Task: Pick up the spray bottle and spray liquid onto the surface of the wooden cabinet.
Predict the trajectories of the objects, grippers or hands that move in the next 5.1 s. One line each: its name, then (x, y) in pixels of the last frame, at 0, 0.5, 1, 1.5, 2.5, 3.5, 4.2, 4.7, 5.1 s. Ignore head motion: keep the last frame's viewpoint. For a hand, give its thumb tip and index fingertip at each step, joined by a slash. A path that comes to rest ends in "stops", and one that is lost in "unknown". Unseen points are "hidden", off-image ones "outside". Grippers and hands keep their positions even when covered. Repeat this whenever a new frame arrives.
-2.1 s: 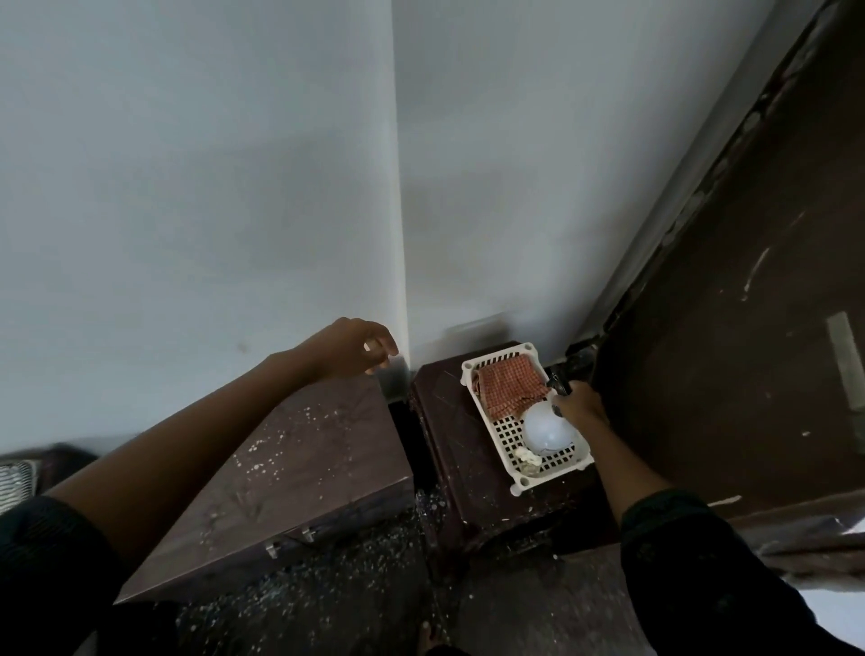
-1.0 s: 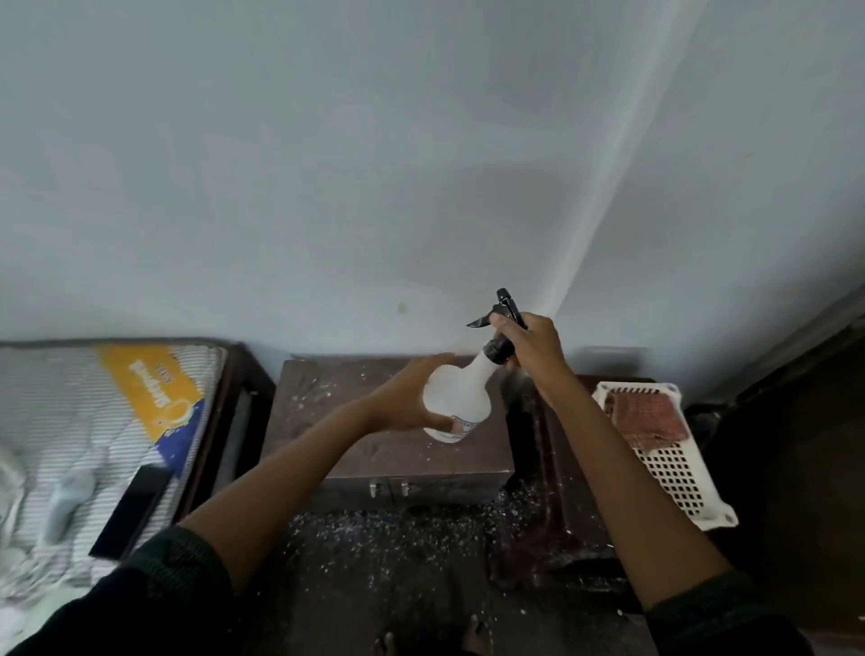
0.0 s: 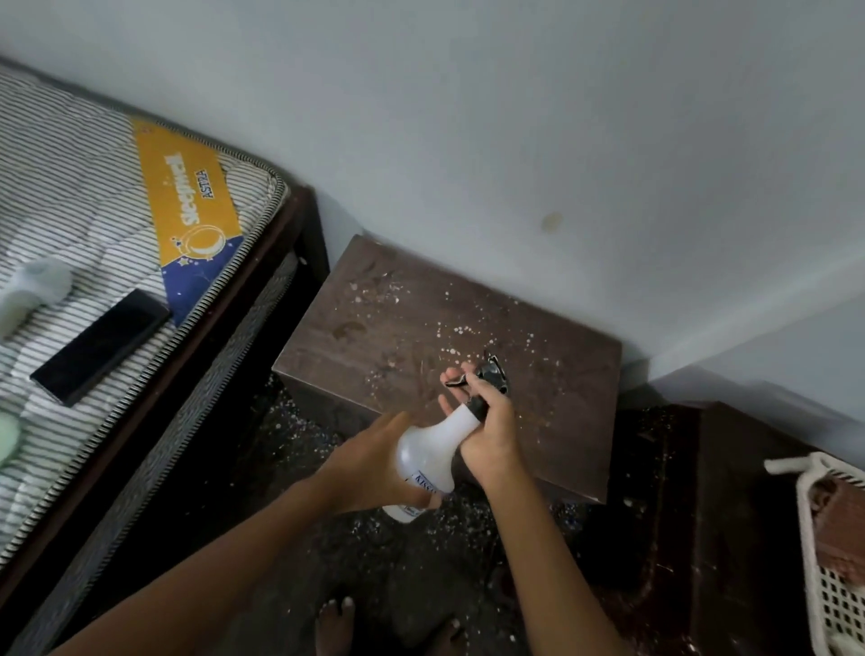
white spray bottle with black trigger: (435, 449) (430, 463) (488, 491) (547, 518) (547, 583) (476, 556) (383, 484) (412, 488) (457, 515)
left hand: (436, 500)/(425, 424) (450, 496)/(427, 435) (439, 436)/(431, 416) (417, 454)/(417, 402) (433, 450)/(418, 411) (347, 435)/(353, 396) (287, 387)/(295, 353) (301, 388)/(314, 351) (355, 414)/(370, 381)
right hand: (460, 378)/(458, 371) (434, 360)/(425, 380) (481, 392)/(475, 403) (562, 427)/(551, 432) (568, 506)/(573, 510) (442, 467)/(441, 480) (349, 382)/(359, 419) (441, 378)/(424, 407) (498, 406)/(477, 435)

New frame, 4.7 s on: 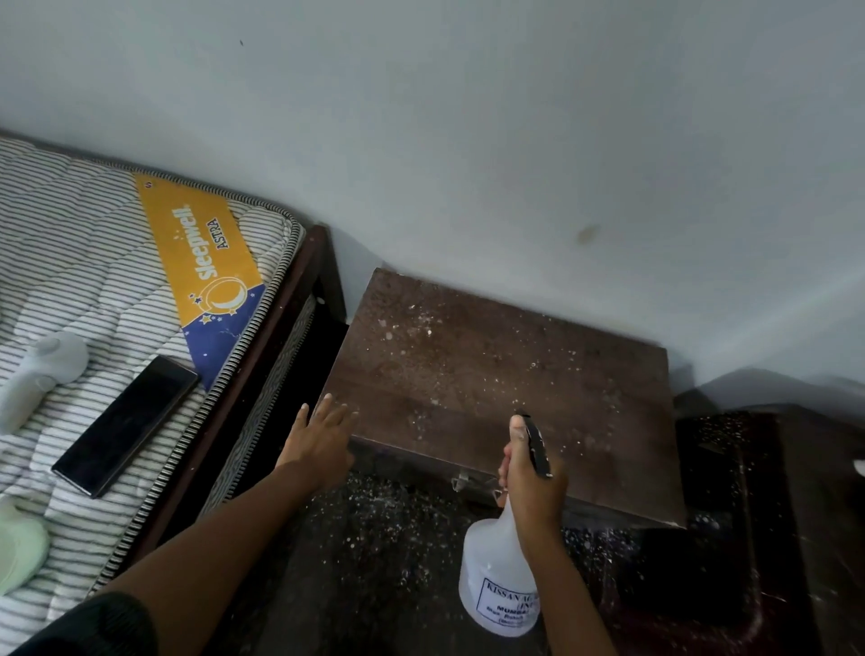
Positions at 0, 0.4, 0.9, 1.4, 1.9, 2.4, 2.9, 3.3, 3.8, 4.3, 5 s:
white spray bottle with black trigger: (503, 552) (560, 579) (650, 616) outside outside outside outside (574, 643) (562, 640) outside outside
left hand: (350, 444)/(357, 400) (411, 466)/(421, 426) (467, 492)/(474, 450) (499, 520)/(503, 471) (491, 524)/(495, 462) (465, 526)/(471, 467) (474, 509)/(492, 458) (489, 518)/(488, 456) (500, 510)/(484, 449) (486, 499)/(490, 457) (487, 500)/(488, 466)
right hand: (513, 419)/(498, 455) (582, 445)/(565, 481) (692, 491)/(667, 518) (728, 560)/(697, 587) (621, 566)/(621, 606) (566, 562)/(574, 601) (558, 594)/(552, 598) (574, 572)/(569, 571) (569, 580)/(564, 577) (575, 594)/(567, 599) (576, 624)/(564, 633)

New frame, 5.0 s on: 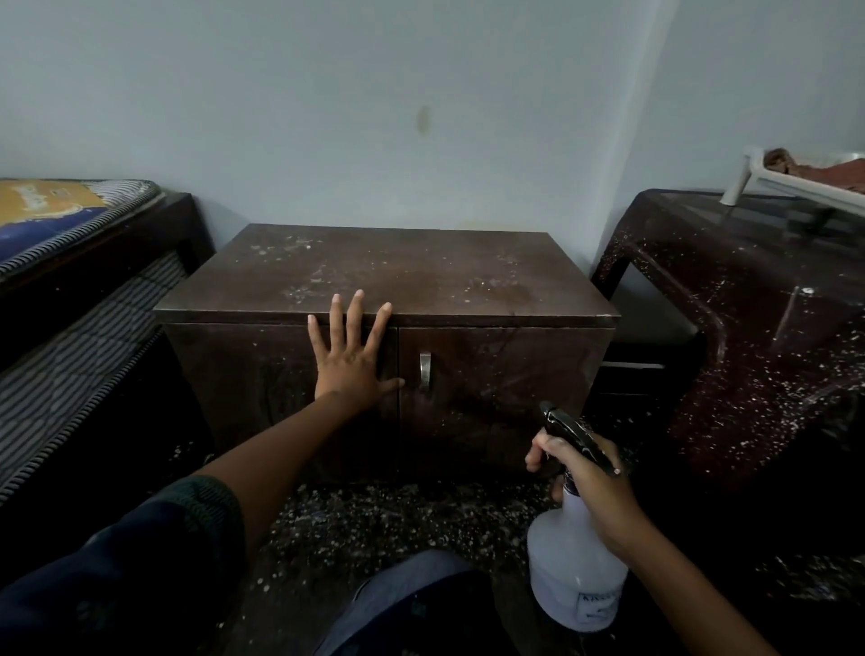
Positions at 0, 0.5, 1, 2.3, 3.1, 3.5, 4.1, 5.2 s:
white spray bottle with black trigger: (576, 548) (614, 545) (623, 608) (573, 628) (501, 550) (481, 525) (430, 521) (459, 550)
left hand: (407, 379)/(381, 299) (404, 381)/(386, 302) (405, 368)/(387, 304) (473, 532)/(464, 528) (452, 525)/(446, 516) (446, 521)/(438, 512) (409, 519)/(412, 504) (396, 537)/(389, 521)
right hand: (540, 431)/(534, 457) (617, 423)/(604, 434) (600, 476)/(596, 483) (508, 500)/(516, 525) (455, 453)/(454, 466) (426, 437)/(431, 447) (367, 442)/(367, 449) (373, 488)/(386, 494)

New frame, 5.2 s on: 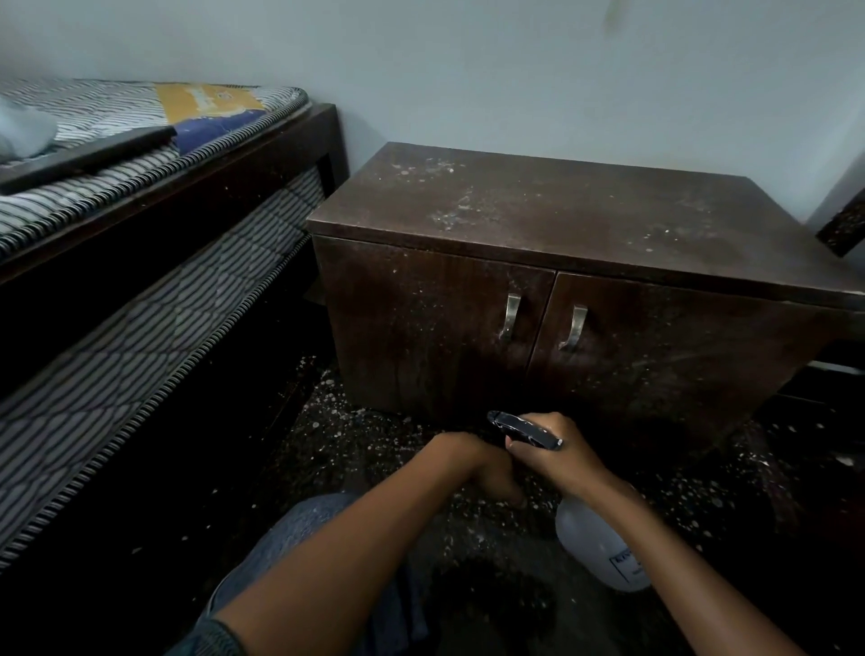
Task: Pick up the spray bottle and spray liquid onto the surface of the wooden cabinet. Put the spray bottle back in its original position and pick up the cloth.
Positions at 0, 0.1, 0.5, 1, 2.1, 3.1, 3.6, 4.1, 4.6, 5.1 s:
white spray bottle with black trigger: (595, 532) (597, 529) (639, 553) (676, 533) (750, 490) (687, 395) hidden hidden hidden hidden
left hand: (517, 496)/(504, 476) (519, 502)/(500, 487) (530, 498)/(503, 489) (561, 499)/(536, 482) (593, 368)/(601, 377) (621, 272)/(652, 276) unknown
right hand: (502, 442)/(512, 450) (507, 444)/(523, 455) (556, 450)/(573, 462) (630, 406)/(635, 428) (858, 347)/(823, 378) (673, 227)/(654, 245) unknown

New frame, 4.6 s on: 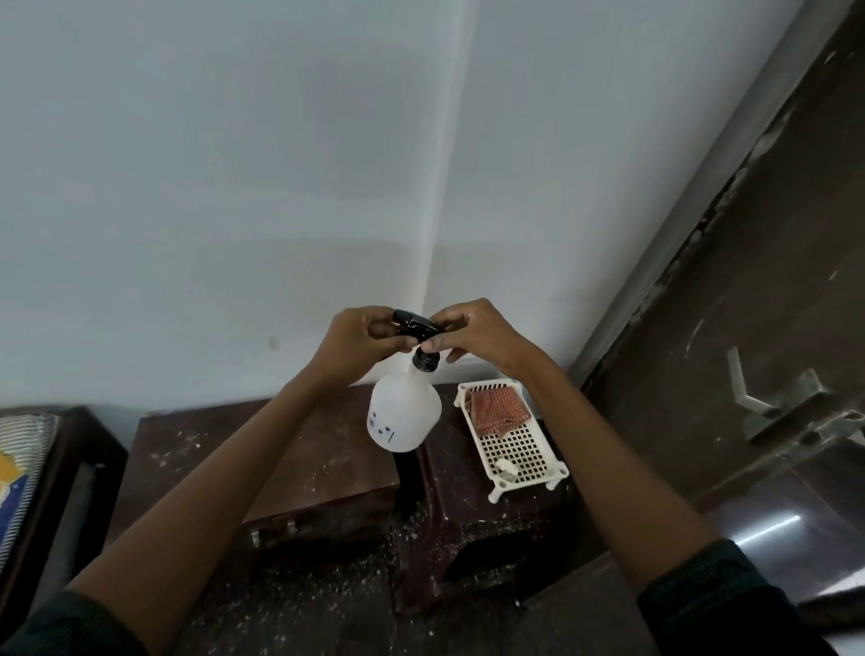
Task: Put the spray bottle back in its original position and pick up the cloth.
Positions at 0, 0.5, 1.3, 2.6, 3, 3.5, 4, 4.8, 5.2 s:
white spray bottle with black trigger: (407, 399) (450, 411) (519, 430) (528, 446) stops
red checkered cloth: (496, 408) (496, 408) (496, 408) (496, 408) (496, 408) (491, 410) (502, 380) (312, 411) (222, 431)
left hand: (412, 343)/(412, 327) (454, 371)/(450, 364) (530, 392)/(528, 382) (529, 408)/(524, 404) (474, 402)/(479, 405) (460, 396)/(476, 392) (454, 386)/(467, 383) (285, 428)/(260, 405) (182, 442)/(174, 426)
right hand: (425, 348)/(420, 331) (464, 378)/(463, 367) (534, 397)/(528, 386) (551, 416)/(536, 406) (508, 376)/(507, 386) (520, 374)/(517, 385) (510, 368)/(514, 363) (315, 382)/(317, 367) (246, 395)/(256, 390)

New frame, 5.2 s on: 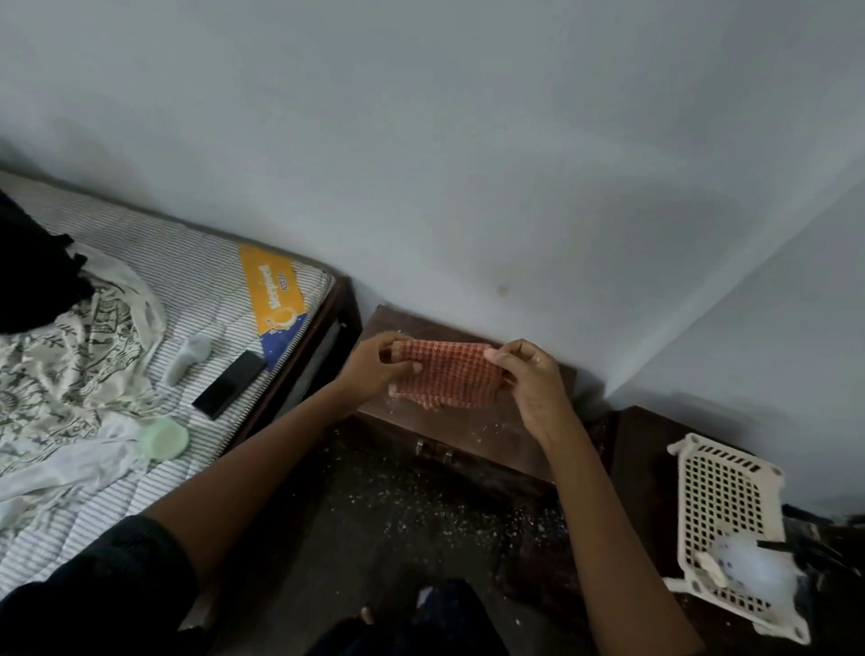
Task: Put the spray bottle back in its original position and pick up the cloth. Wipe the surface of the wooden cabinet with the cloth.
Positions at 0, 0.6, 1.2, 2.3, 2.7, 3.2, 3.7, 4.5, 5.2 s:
red checkered cloth: (446, 373) (520, 321) (523, 388) (535, 416) (518, 381) (541, 396) (520, 382) (539, 368) (524, 367)
left hand: (416, 370)/(415, 351) (479, 362)/(477, 350) (466, 402)/(461, 376) (457, 413)/(445, 379) stops
right hand: (483, 357)/(495, 359) (532, 372)/(526, 365) (534, 422)/(537, 418) (514, 449)/(541, 440) (493, 407)/(516, 399) (528, 423)/(550, 419) (499, 417)/(513, 405) (526, 401)/(537, 389) (503, 404)/(513, 385)

